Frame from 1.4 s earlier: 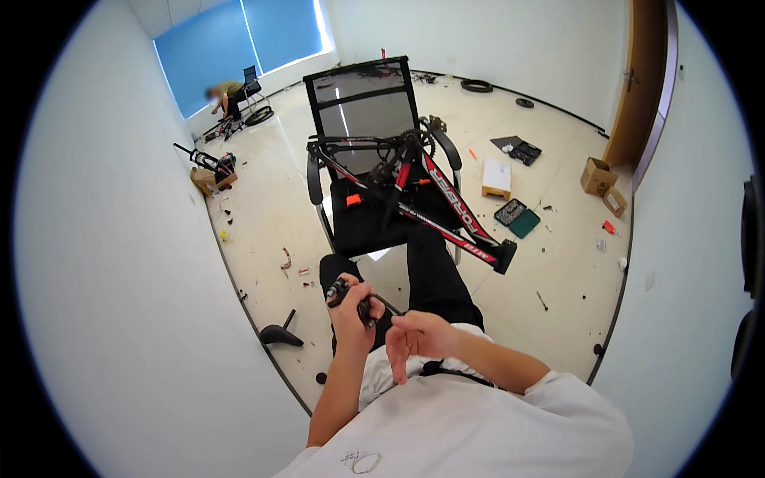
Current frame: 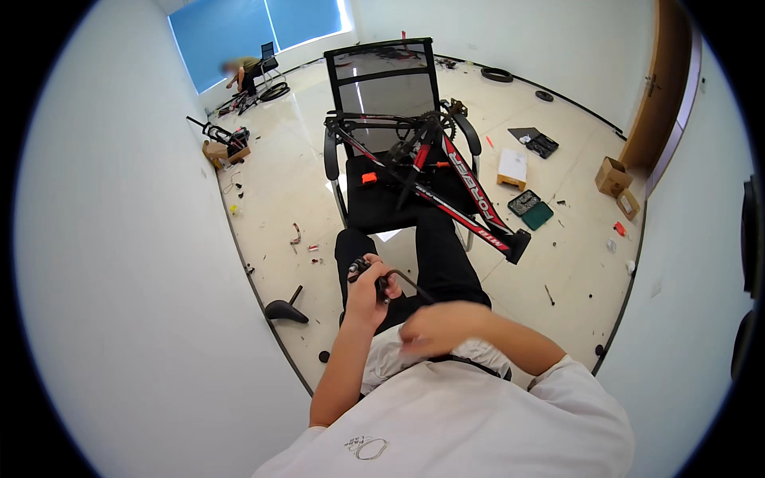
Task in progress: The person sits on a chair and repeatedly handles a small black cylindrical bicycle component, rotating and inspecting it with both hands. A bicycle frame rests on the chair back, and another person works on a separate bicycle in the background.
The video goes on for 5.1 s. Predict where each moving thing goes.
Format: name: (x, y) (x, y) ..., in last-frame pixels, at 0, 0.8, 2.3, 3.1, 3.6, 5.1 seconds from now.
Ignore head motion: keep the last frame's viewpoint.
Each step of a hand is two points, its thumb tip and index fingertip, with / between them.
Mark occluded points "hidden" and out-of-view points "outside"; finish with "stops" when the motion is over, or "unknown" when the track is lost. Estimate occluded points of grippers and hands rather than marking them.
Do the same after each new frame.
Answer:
small black bicycle component: (368, 276) (380, 279) (356, 278) (388, 278) (401, 274) (383, 279)
left hand: (388, 267)/(375, 270) (401, 270)/(387, 264) (375, 266)/(362, 268) (411, 287)/(409, 291) (421, 281)/(417, 283) (409, 280)/(393, 278)
right hand: (405, 343)/(411, 340) (417, 274)/(419, 287) (398, 300)/(403, 314) (374, 347)/(387, 336) (390, 286)/(374, 253) (418, 283)/(416, 244)

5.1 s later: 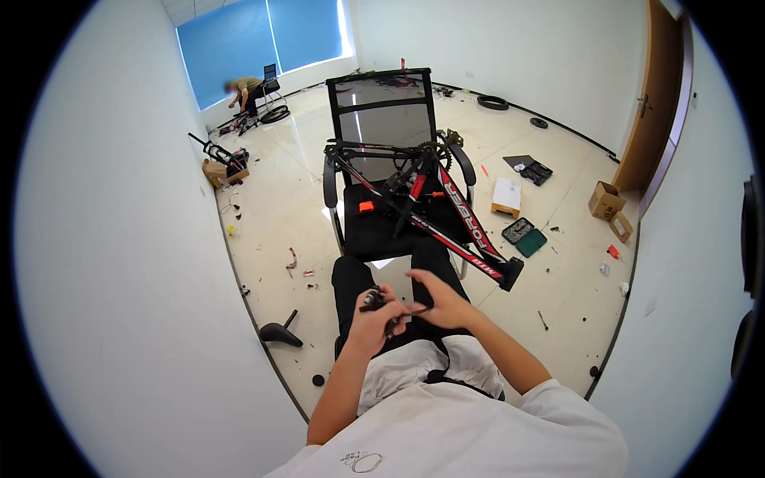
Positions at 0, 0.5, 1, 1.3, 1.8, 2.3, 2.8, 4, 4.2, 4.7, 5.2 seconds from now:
small black bicycle component: (378, 306) (378, 305) (378, 304) (372, 303) (362, 301) (352, 299) (381, 308) (379, 302) (387, 305) (398, 314) (382, 305)
long black hex key: (415, 312) (422, 336) (427, 358) (431, 369) (414, 337) (397, 300) (423, 306) (418, 316) (403, 322) (415, 326) (426, 330)
left hand: (403, 307)/(388, 305) (393, 297)/(395, 289) (391, 298)/(387, 303) (421, 313)/(418, 316) (426, 317)/(420, 321) (368, 287)/(360, 293) (402, 304)/(391, 300) (397, 296)/(390, 301) (402, 296)/(398, 298) (412, 310)/(405, 307) (398, 298)/(389, 301)
right hand: (411, 311)/(410, 273) (373, 355)/(346, 307) (397, 387)/(381, 370) (365, 363)/(362, 347) (367, 364)/(376, 354) (415, 306)/(430, 335) (392, 290)/(392, 286) (413, 298)/(402, 351) (400, 337)/(381, 363) (421, 303)/(409, 334) (419, 306)/(418, 340)

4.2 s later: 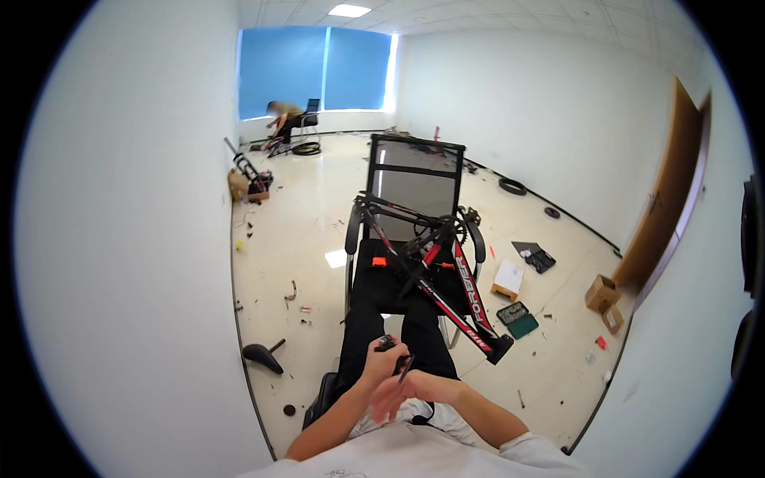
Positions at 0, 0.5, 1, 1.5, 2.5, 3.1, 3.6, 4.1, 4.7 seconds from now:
small black bicycle component: (391, 351) (400, 361) (389, 350) (391, 347) (398, 356) (395, 358) (389, 352) (403, 360) (412, 363)
long black hex key: (405, 368) (414, 375) (423, 381) (417, 352) (437, 351) (421, 358) (422, 366) (432, 347) (441, 349)
left hand: (406, 347)/(402, 348) (414, 360)/(408, 357) (404, 347)/(396, 348) (409, 345)/(399, 340) (416, 349)/(408, 350) (410, 350)/(400, 351) (409, 351)/(402, 350) (423, 370)/(414, 366) (430, 373)/(422, 370)
right hand: (403, 379)/(378, 399) (422, 357)/(403, 382) (421, 359)/(413, 388) (422, 355)/(412, 369) (439, 349)/(443, 368) (423, 358)/(423, 377) (414, 369)/(414, 376) (422, 335)/(424, 324) (421, 313)/(433, 281)

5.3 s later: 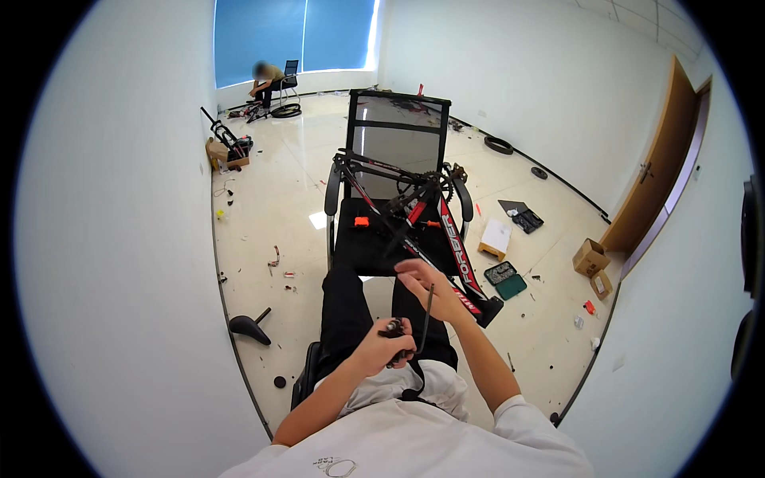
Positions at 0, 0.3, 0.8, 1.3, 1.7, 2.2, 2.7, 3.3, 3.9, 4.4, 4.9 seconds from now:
small black bicycle component: (396, 335) (397, 327) (367, 318) (386, 327) (384, 351) (360, 314) (360, 314) (370, 312) (353, 313) (367, 321) (372, 328)
long black hex key: (427, 318) (415, 326) (395, 339) (405, 327) (398, 328) (388, 328) (383, 345) (387, 347) (390, 350) (382, 339) hidden
left hand: (414, 344)/(404, 341) (414, 338)/(406, 338) (388, 317)/(378, 318) (408, 336)/(399, 337) (400, 323)/(398, 326) (382, 316)/(374, 321) (381, 318)/(373, 319) (392, 321)/(387, 323) (370, 312)/(365, 313) (376, 305)/(374, 313) (407, 335)/(405, 337)
right hand: (405, 284)/(401, 266) (390, 332)/(376, 305) (380, 394)/(374, 390) (390, 300)/(376, 288) (366, 317)/(355, 298) (374, 358)/(350, 348) (371, 374)/(352, 367) (387, 350)/(366, 344) (381, 342)/(375, 378) (378, 349)/(383, 331) (365, 347)/(362, 340)

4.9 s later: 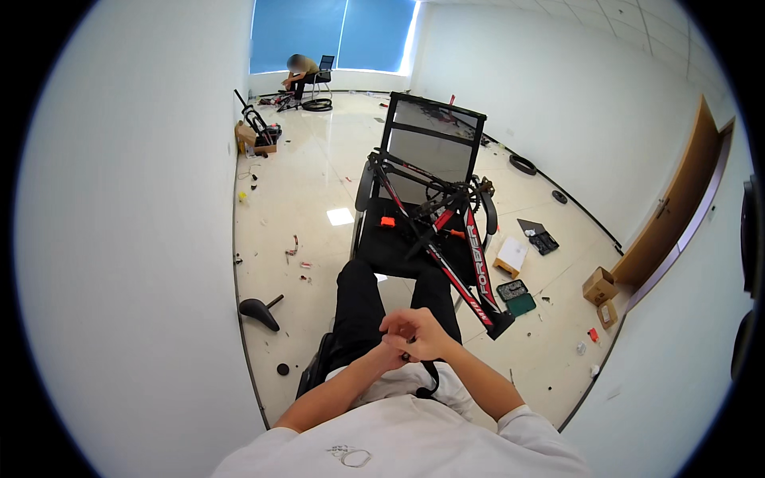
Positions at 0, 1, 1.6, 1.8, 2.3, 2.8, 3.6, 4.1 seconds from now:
small black bicycle component: (398, 324) (413, 342) (430, 356) (399, 322) (418, 338) (418, 337) (385, 312) (389, 316)
long black hex key: hidden hidden (468, 330) (461, 335) (444, 345) (448, 333) (435, 336) (425, 338)
left hand: (428, 335)/(426, 338) (428, 322)/(415, 331) (446, 354)/(438, 352) (416, 320)/(412, 321) (434, 343)/(427, 344) (436, 344)/(428, 344) (402, 311)/(395, 316) (410, 316)/(404, 320)
right hand: (389, 342)/(388, 334) (399, 363)/(389, 364) (415, 306)/(402, 305) (401, 339)/(404, 294) (417, 316)/(424, 270) (415, 303)/(421, 262) (435, 367)/(399, 345) (449, 348)/(400, 356)

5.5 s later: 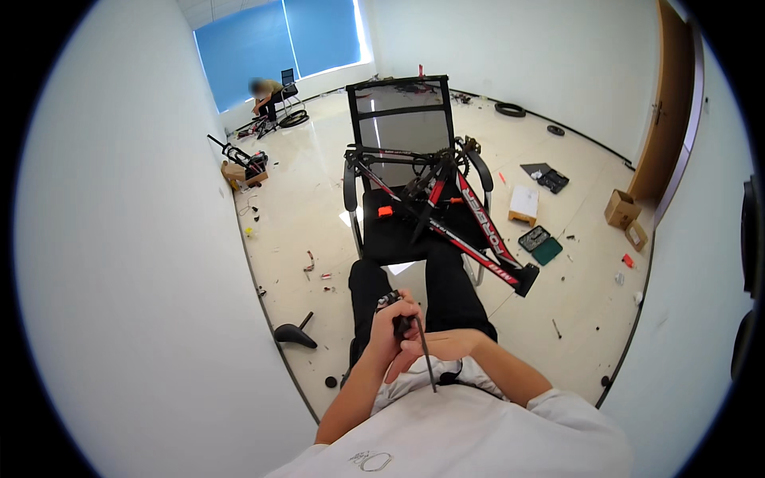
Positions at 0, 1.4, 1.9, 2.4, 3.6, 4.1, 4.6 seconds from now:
small black bicycle component: (393, 311) (344, 298) (397, 312) (436, 326) (390, 307) (416, 322) (428, 321)
long black hex key: (427, 354) (393, 305) hidden hidden (428, 318) (445, 318) (461, 319)
left hand: (410, 307)/(402, 310) (363, 286)/(358, 294) (413, 301)/(408, 309) (454, 330)/(447, 330) (415, 299)/(404, 308) (435, 316)/(431, 316) (444, 325)/(438, 323)
right hand: (401, 343)/(395, 374) (400, 341)/(394, 309) (420, 299)/(419, 314) (411, 257)/(422, 277) (417, 378)/(418, 376) (402, 334)/(389, 300) (414, 288)/(411, 238)

